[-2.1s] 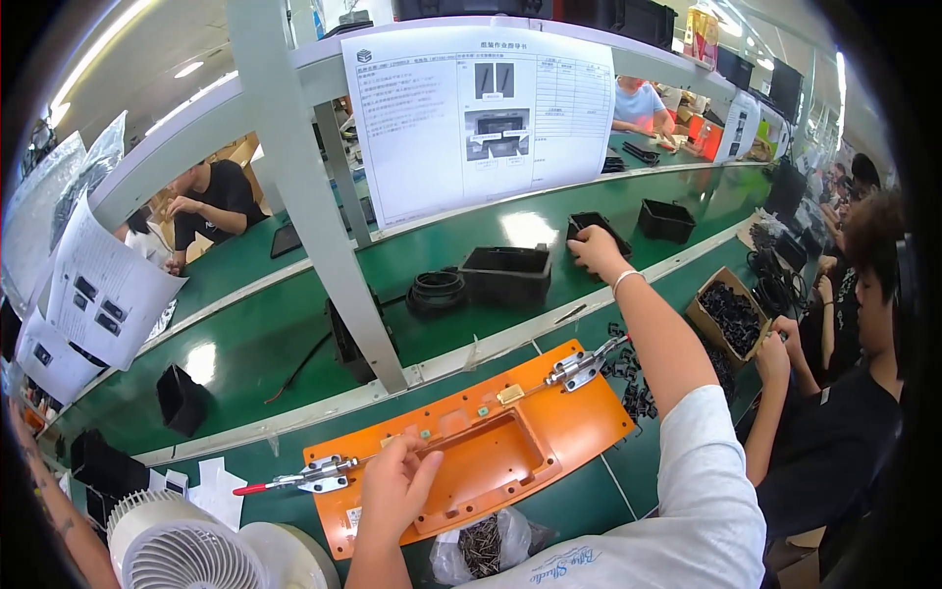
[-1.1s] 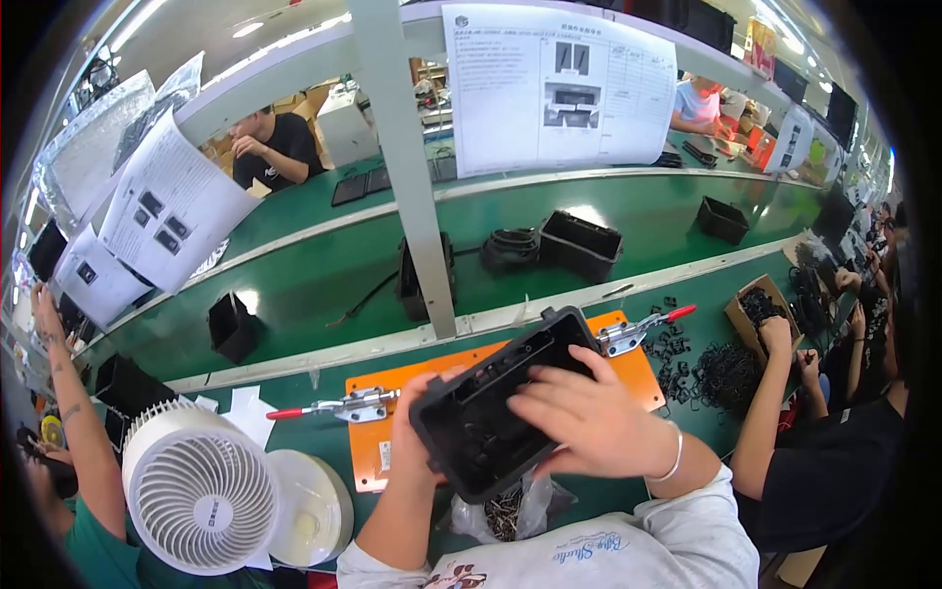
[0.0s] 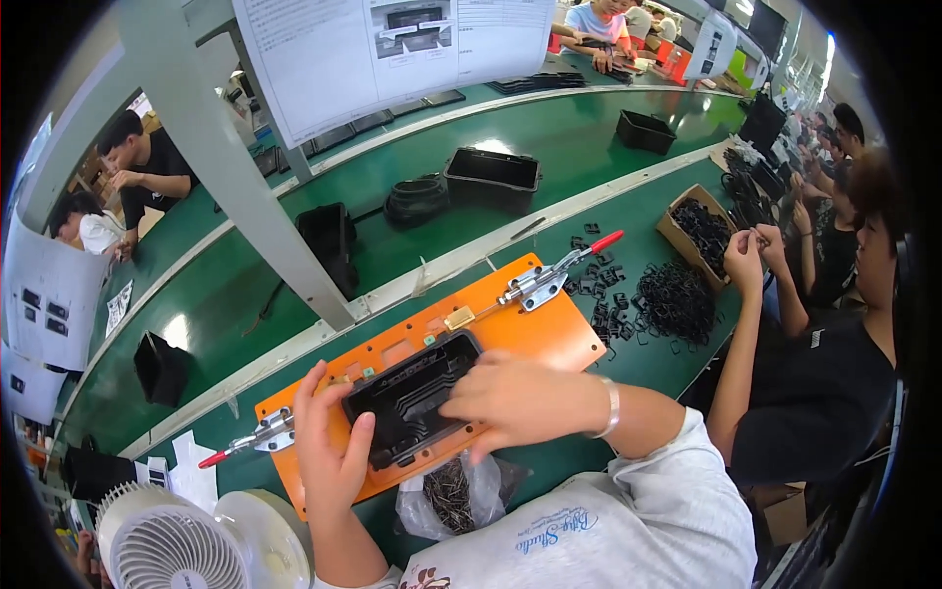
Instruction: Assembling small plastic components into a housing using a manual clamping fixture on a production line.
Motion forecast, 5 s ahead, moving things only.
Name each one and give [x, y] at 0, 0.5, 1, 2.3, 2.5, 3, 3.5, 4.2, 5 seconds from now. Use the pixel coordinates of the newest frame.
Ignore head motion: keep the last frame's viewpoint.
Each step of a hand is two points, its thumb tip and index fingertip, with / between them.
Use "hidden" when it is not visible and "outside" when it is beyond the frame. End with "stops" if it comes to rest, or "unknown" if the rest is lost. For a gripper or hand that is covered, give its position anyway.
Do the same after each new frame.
small black latch clip: hidden hidden [593, 297] [418, 435] [437, 423] [447, 317] [442, 321] stops
small black latch clip: hidden hidden hidden [387, 439] [401, 438] [347, 416] [326, 410] [363, 369] [359, 366]
left hand: [366, 416]/[347, 391] [358, 421]/[337, 396] [377, 431]/[365, 410] [393, 447]/[389, 433] [409, 446]/[408, 430] [355, 427]/[348, 404] [323, 419]/[317, 391] [361, 368]/[356, 361] [356, 369]/[345, 365]
right hand: [466, 444]/[475, 412] [596, 280]/[611, 273] [590, 301]/[597, 290] [439, 443]/[415, 429] [440, 432]/[429, 412] [445, 315]/[444, 308] [440, 323]/[446, 308] [444, 413]/[445, 386] [465, 494]/[459, 486]

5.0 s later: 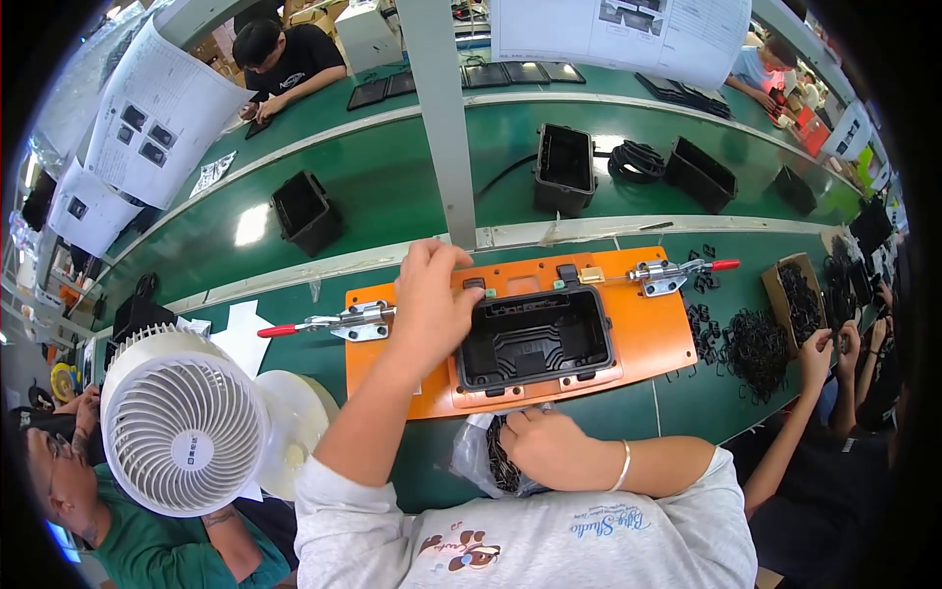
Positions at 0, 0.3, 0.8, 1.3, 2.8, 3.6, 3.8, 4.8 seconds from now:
red-handled toggle clamp lever: [278, 331] [278, 331] [278, 331] [278, 331] [278, 331] [267, 303] [267, 304] [328, 281]
left hand: [475, 289]/[467, 281] [501, 462]/[505, 453] [489, 439]/[498, 432] [443, 313]/[448, 295] [274, 335]/[275, 331] [232, 278]/[253, 300] [232, 277]/[253, 300] [339, 256]/[335, 296]
right hand: [521, 451]/[518, 441] [531, 456]/[528, 449] [593, 291]/[592, 269] [710, 282]/[714, 269] [545, 290]/[555, 226] [478, 298]/[481, 271] [487, 294]/[493, 277] [486, 293]/[494, 280]

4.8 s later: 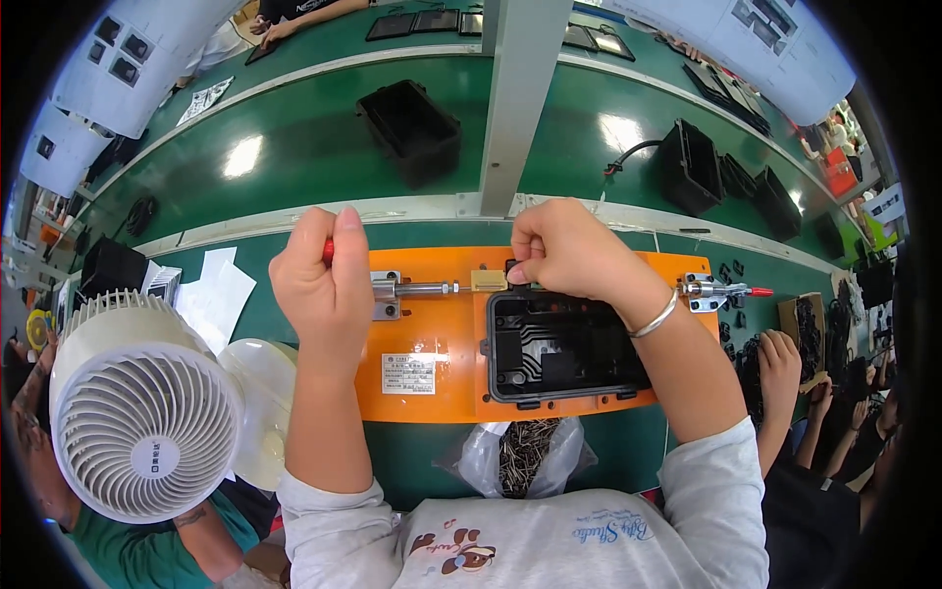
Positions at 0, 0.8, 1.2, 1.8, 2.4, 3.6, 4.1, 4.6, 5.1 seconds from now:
black plastic housing: [565, 348] [565, 348] [565, 348] [565, 348] [565, 348] [565, 348] [619, 353] [700, 182] [712, 160]
black plastic housing: [689, 166] [689, 166] [689, 166] [689, 166] [689, 166] [689, 166] [689, 166] [689, 166] [749, 180]
small black latch clip: [624, 273] [624, 273] [624, 273] [624, 273] [624, 273] [624, 273] [707, 264] [729, 136] hidden
small black latch clip: [515, 272] [515, 270] [520, 270] [517, 270] [517, 272] [519, 274] [538, 241] [653, 105] hidden
red-handled toggle clamp lever: [330, 250] [422, 267] [382, 254] [417, 261] [436, 268] [255, 299] stops
left hand: [346, 211]/[335, 266] [441, 247]/[421, 272] [409, 232]/[387, 265] [426, 236]/[402, 271] [450, 254]/[434, 272] [442, 301]/[399, 306] [508, 329]/[478, 339] [558, 331]/[541, 318] [553, 338]/[530, 328]
right hand: [519, 275]/[532, 261] [520, 273]/[533, 259] [522, 278]/[538, 264] [523, 276]/[538, 264] [521, 278]/[536, 262] [644, 318]/[675, 299] [704, 371]/[749, 380] [751, 194]/[773, 204] [728, 224]/[746, 200]

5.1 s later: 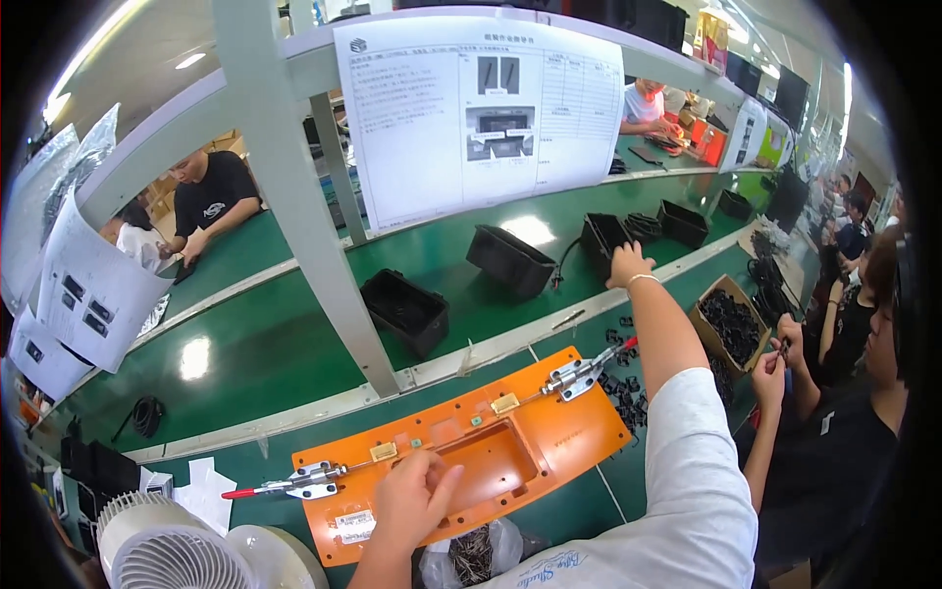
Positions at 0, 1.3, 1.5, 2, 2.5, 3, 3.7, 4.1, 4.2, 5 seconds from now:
black plastic housing: [603, 243] [457, 470] [473, 465] [466, 470] stops
black plastic housing: [405, 311] [405, 311] [405, 311] [405, 311] [405, 311] [405, 311] [405, 311] [405, 311] [405, 311] [467, 309]
left hand: [457, 471]/[439, 470] [378, 494]/[374, 462] [405, 506]/[380, 483] [491, 558]/[489, 548] [488, 552]/[485, 545] [478, 556]/[474, 550] [381, 461]/[382, 450] [372, 460]/[383, 441] [363, 466]/[377, 440] [362, 468]/[365, 458]
right hand: [609, 288]/[617, 254] [519, 500]/[510, 483] [534, 494]/[524, 478] [516, 529]/[505, 504] [519, 558]/[509, 540] [500, 550]/[499, 544] [511, 475]/[502, 473] [529, 403]/[521, 387] [573, 371]/[571, 349] [502, 317]/[494, 307]

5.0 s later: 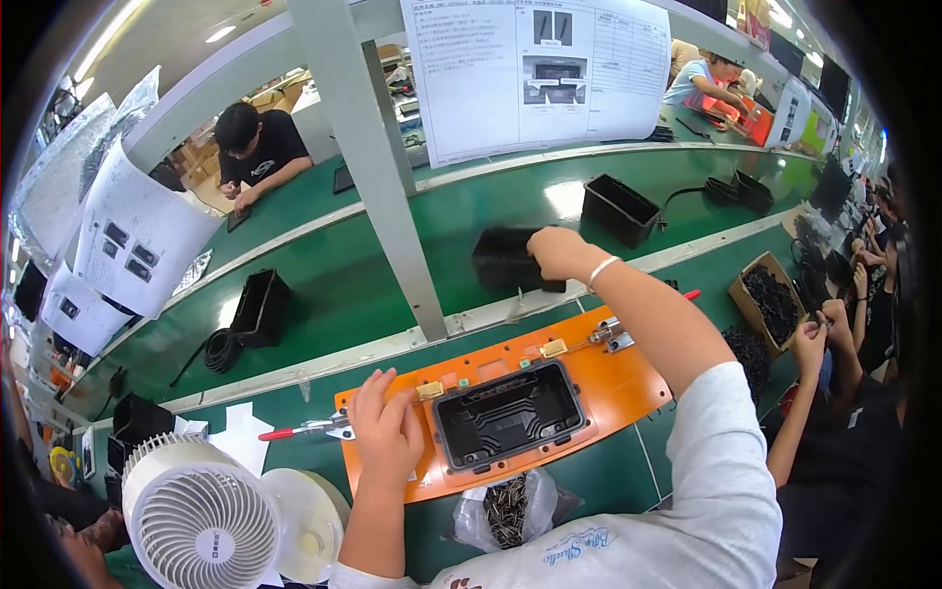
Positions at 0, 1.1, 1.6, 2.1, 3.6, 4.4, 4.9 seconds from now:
black plastic housing: [515, 259] [514, 300] stops
small black latch clip: hidden [668, 336] [606, 402] [541, 433] [538, 344] stops
small black latch clip: hidden hidden hidden [493, 434] [422, 386] [451, 375] [451, 374]
left hand: [405, 405]/[408, 394] [394, 400]/[395, 390] [537, 453]/[530, 423] [488, 443]/[488, 414] [423, 391]/[422, 373] [449, 375]/[449, 367] [473, 370]/[454, 331]
right hand: [551, 266]/[543, 257] [665, 345]/[674, 329] [609, 403]/[606, 382] [552, 443]/[536, 409] [540, 346]/[533, 314] [544, 396]/[544, 360] [635, 318]/[650, 287]

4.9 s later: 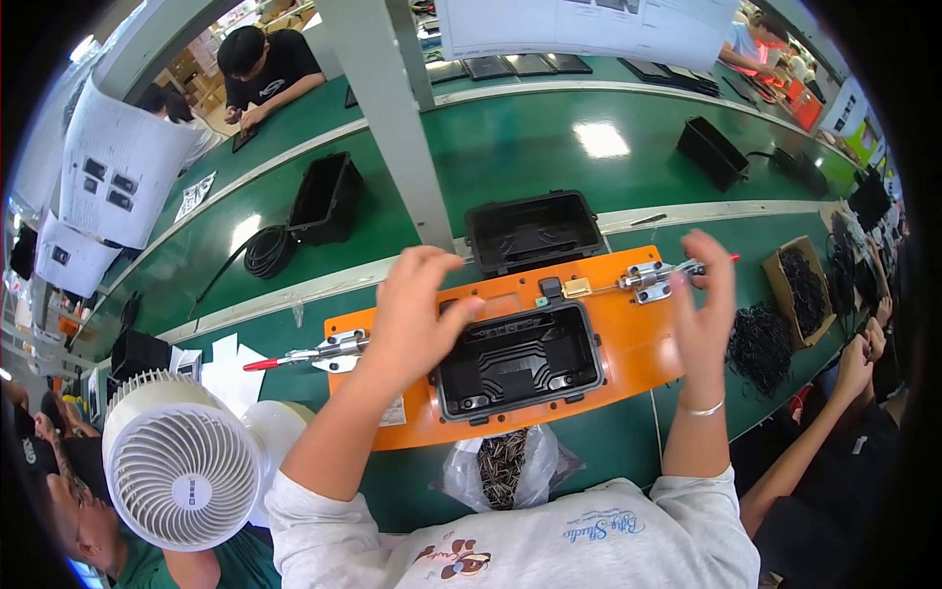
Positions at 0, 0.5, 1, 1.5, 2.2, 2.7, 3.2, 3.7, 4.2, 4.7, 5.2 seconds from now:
small black latch clip: [551, 287] [556, 288] [549, 286] [550, 288] hidden hidden hidden hidden hidden hidden [580, 260]
small black latch clip: [451, 310] [451, 309] [451, 309] [451, 309] [455, 309] [458, 311] [458, 313] [460, 312] [461, 311] [458, 310] [469, 284]
red-handled toggle clamp lever: [262, 364] [262, 364] [262, 364] [262, 364] [273, 363] [273, 327] [272, 335] [327, 322] [356, 324] [245, 368] [245, 368]
red-handled toggle clamp lever: [724, 261] [729, 261] [601, 265] [706, 254] [714, 261] stops
left hand: [478, 308]/[459, 260] [556, 316]/[541, 269] [551, 314]/[538, 278] [299, 367]/[294, 360] [247, 353]/[255, 346] [264, 296]/[289, 327] [247, 307]/[274, 335] [334, 297]/[334, 329] [367, 299]/[356, 332] [250, 334]/[233, 343] [459, 368]/[426, 361]
right hand: [671, 274]/[691, 241] [770, 240]/[749, 242] [582, 258]/[612, 273] [656, 201]/[666, 192] [468, 342]/[452, 296] [462, 336]/[458, 303] [466, 338]/[455, 296] [467, 340]/[456, 300] [466, 340]/[458, 302] [468, 340]/[459, 292] [616, 320]/[642, 320]

